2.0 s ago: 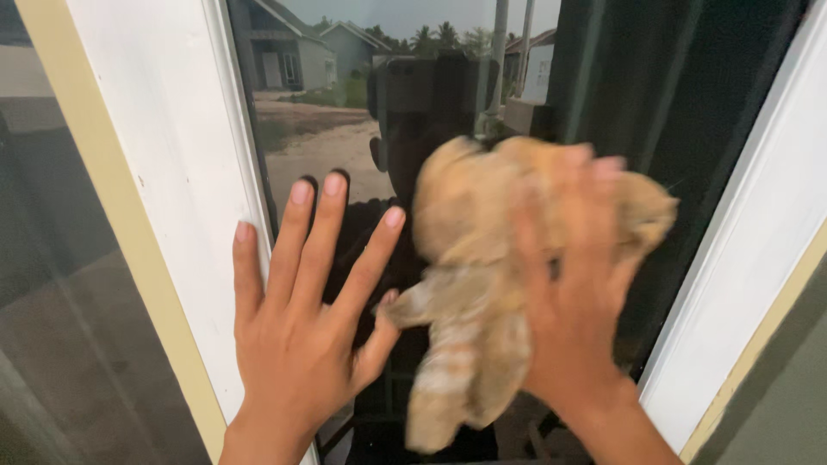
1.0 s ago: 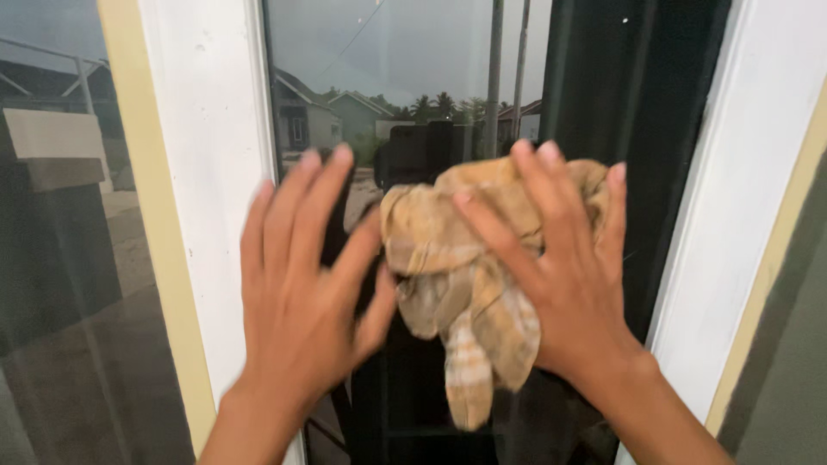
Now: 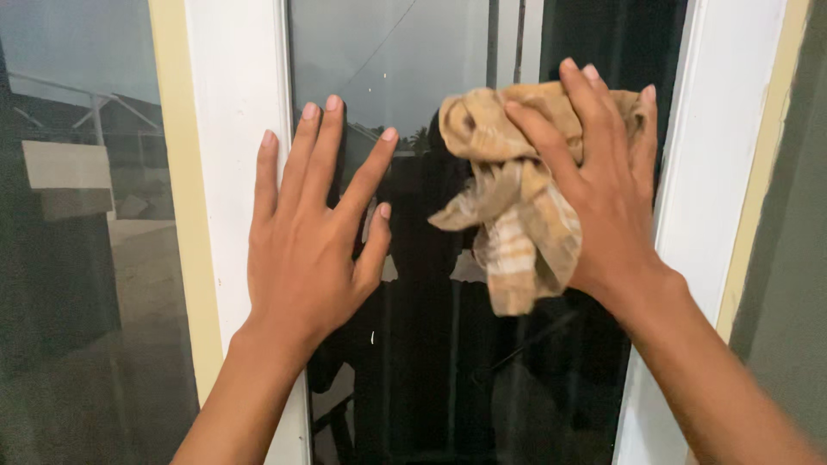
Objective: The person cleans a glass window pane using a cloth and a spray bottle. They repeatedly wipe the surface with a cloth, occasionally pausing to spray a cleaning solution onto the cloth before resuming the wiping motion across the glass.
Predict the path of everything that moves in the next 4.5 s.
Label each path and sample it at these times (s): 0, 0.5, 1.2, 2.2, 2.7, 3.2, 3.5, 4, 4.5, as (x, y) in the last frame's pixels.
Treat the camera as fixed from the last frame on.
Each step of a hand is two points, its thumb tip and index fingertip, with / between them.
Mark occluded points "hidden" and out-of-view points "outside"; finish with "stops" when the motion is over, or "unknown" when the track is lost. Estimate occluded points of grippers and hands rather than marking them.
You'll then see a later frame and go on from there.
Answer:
tan checked cloth: (530, 174) (437, 253) (434, 268) (539, 295) (493, 221) (549, 270) (479, 291) (549, 357) (447, 376)
left hand: (376, 208)/(389, 134) (352, 207)/(365, 169) (391, 226)/(395, 146) (386, 238)/(394, 162) (384, 245)/(389, 168) (385, 245)/(395, 168) (388, 347)/(396, 269) (391, 354)/(399, 283) (397, 363)/(398, 288)
right hand: (471, 229)/(508, 107) (428, 277)/(433, 212) (422, 294)/(420, 198) (509, 339)/(526, 222) (466, 248)/(450, 146) (517, 289)/(528, 192) (450, 291)/(459, 200) (566, 346)/(540, 292) (433, 398)/(433, 343)

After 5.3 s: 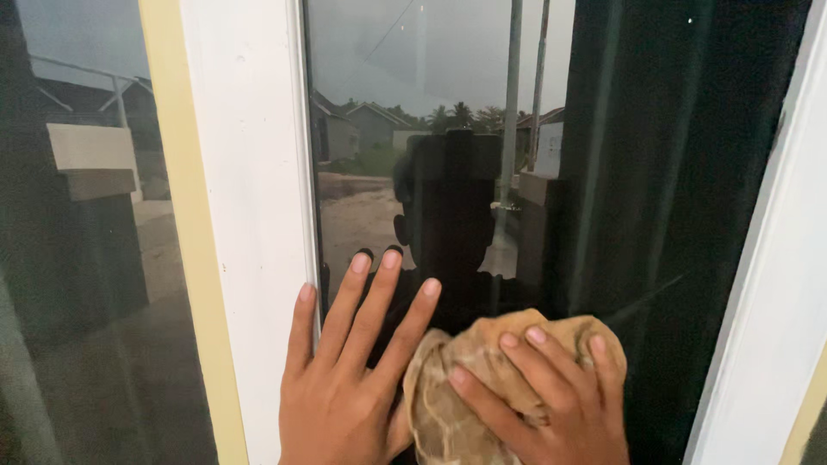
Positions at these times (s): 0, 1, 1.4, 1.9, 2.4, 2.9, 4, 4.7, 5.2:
tan checked cloth: (498, 385) (557, 396) (476, 358) (614, 388) (496, 386) (563, 345) (456, 373) (519, 346) (423, 324)
left hand: (425, 361)/(428, 285) (400, 378)/(424, 287) (432, 402)/(399, 277) (422, 357)/(430, 296) (405, 362)/(429, 292) (400, 364)/(426, 295) (492, 440)/(490, 366) (576, 391)/(542, 284) (446, 346)/(438, 255)
right hand: (467, 420)/(459, 375) (552, 416)/(549, 382) (443, 411)/(447, 347) (609, 359)/(610, 350) (464, 412)/(469, 388) (563, 317)/(561, 301) (445, 434)/(451, 353) (598, 354)/(589, 286) (607, 333)/(632, 316)

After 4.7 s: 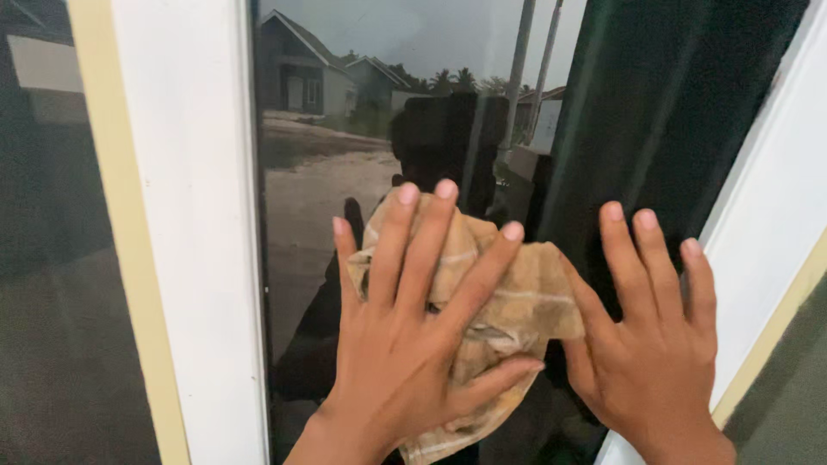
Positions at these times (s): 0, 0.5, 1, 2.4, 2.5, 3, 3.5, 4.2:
tan checked cloth: (472, 310) (370, 282) (425, 344) outside outside outside outside (377, 227)
purple spray bottle: hidden hidden hidden outside outside outside outside (547, 355)
left hand: (526, 359)/(502, 245) (397, 307)/(390, 207) (445, 387)/(451, 282) outside outside outside outside (358, 233)/(379, 164)
right hand: (554, 322)/(553, 252) (565, 302)/(593, 285) (566, 354)/(603, 291) outside outside outside outside (525, 324)/(532, 261)

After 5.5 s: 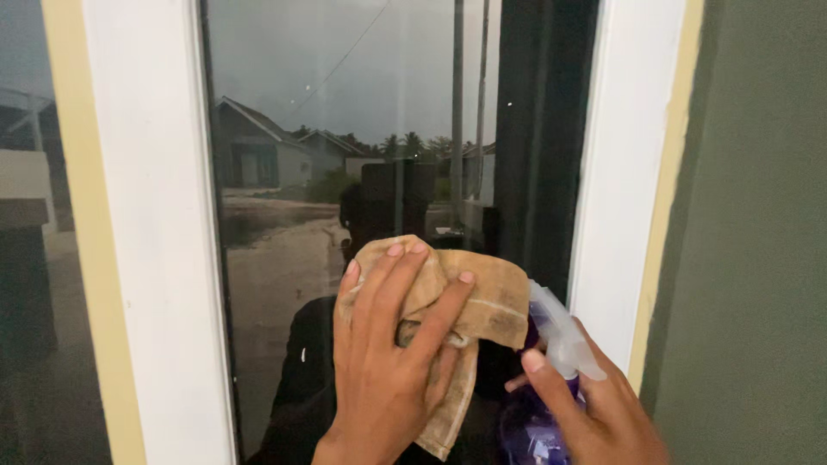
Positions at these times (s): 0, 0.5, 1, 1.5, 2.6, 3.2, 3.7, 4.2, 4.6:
tan checked cloth: (442, 316) (445, 326) (417, 340) (246, 357) outside outside outside outside outside
purple spray bottle: (549, 387) (562, 388) (543, 393) (384, 405) outside outside outside outside hidden
left hand: (457, 336)/(465, 275) (469, 336)/(487, 304) (440, 351)/(458, 315) (273, 370)/(284, 322) outside outside outside outside outside
right hand: (532, 349)/(533, 316) (552, 341)/(545, 318) (518, 337)/(511, 311) (346, 361)/(354, 326) outside outside outside outside outside

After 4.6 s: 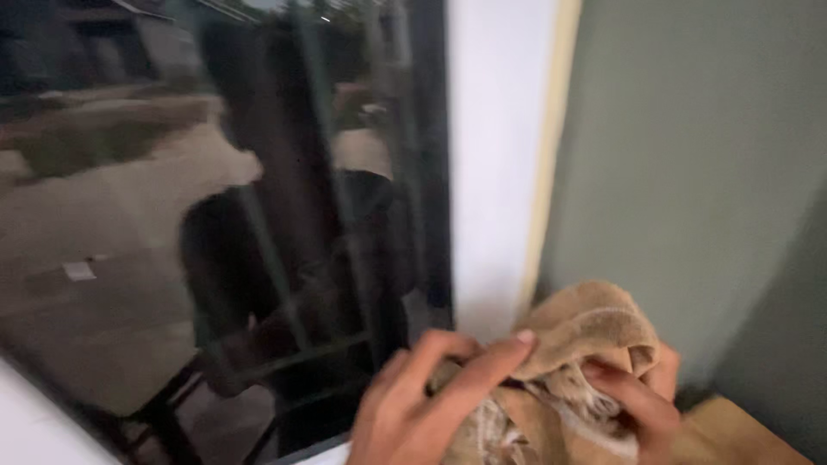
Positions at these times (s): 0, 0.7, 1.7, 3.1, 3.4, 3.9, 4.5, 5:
tan checked cloth: (562, 381) (40, 321) (51, 218) (18, 261) outside (19, 170) outside outside
left hand: (503, 412)/(516, 342) outside outside outside outside outside outside outside
right hand: (566, 393)/(590, 355) (16, 371)/outside (27, 286)/outside (3, 343)/outside outside (31, 232)/outside outside outside

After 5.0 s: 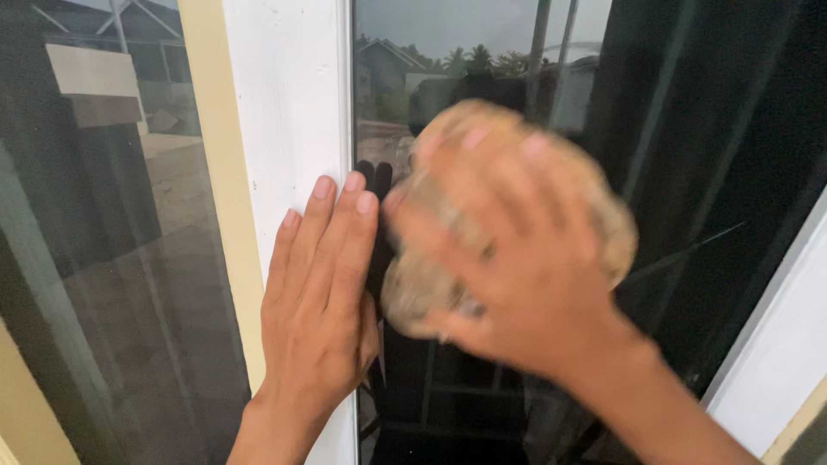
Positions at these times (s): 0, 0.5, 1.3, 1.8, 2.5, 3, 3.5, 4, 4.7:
tan checked cloth: (498, 220) (606, 248) (629, 256) (489, 283) (488, 210) (617, 257) (486, 329) (642, 191) (675, 238)
left hand: (344, 271)/(365, 192) (357, 277)/(374, 200) (395, 284)/(399, 223) (373, 286)/(392, 240) (382, 325)/(343, 202) (385, 285)/(390, 219) (360, 275)/(396, 205) (365, 275)/(397, 205) (382, 278)/(396, 215)
right hand: (422, 294)/(396, 208) (535, 291)/(549, 215) (585, 276)/(589, 217) (435, 323)/(408, 277) (433, 265)/(413, 193) (566, 292)/(578, 233) (431, 368)/(398, 315) (570, 216)/(600, 134) (602, 264)/(627, 188)

